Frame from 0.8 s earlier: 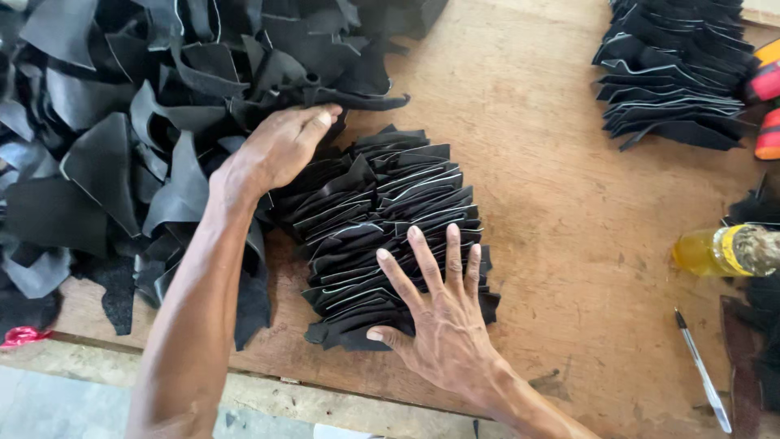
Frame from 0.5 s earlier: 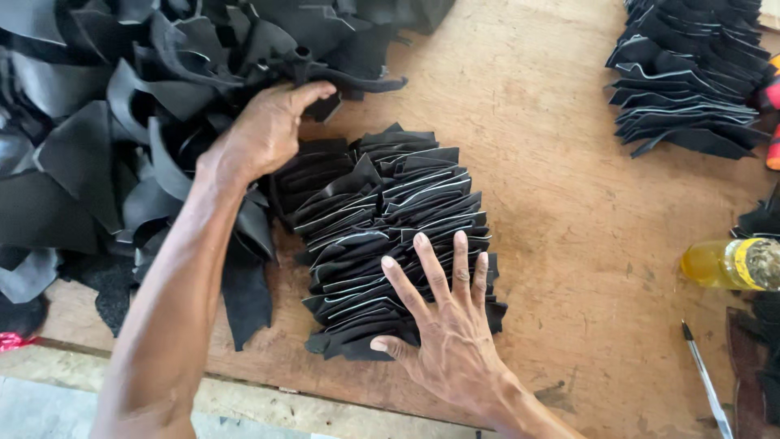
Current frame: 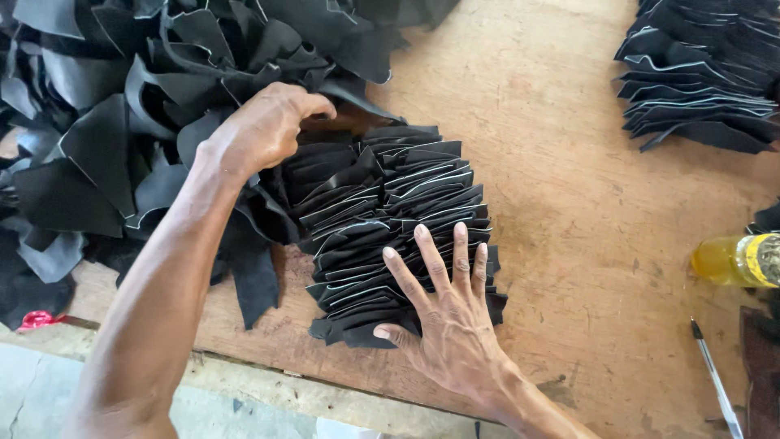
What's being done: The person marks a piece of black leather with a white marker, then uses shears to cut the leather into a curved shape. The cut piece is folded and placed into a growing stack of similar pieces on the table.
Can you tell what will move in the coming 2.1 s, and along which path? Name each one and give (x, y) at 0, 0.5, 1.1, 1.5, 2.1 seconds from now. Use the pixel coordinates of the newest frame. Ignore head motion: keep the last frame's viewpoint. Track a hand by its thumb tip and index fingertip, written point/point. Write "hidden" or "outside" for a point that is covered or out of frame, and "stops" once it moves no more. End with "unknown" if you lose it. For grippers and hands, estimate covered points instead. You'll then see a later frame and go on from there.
heap of loose black leather pieces: (158, 119) (161, 119) (166, 114) (169, 112) (186, 107)
left hand: (291, 134)/(325, 110) (274, 153)/(313, 120) (320, 120)/(317, 109) (367, 103)/(352, 73) (385, 114)/(373, 96)

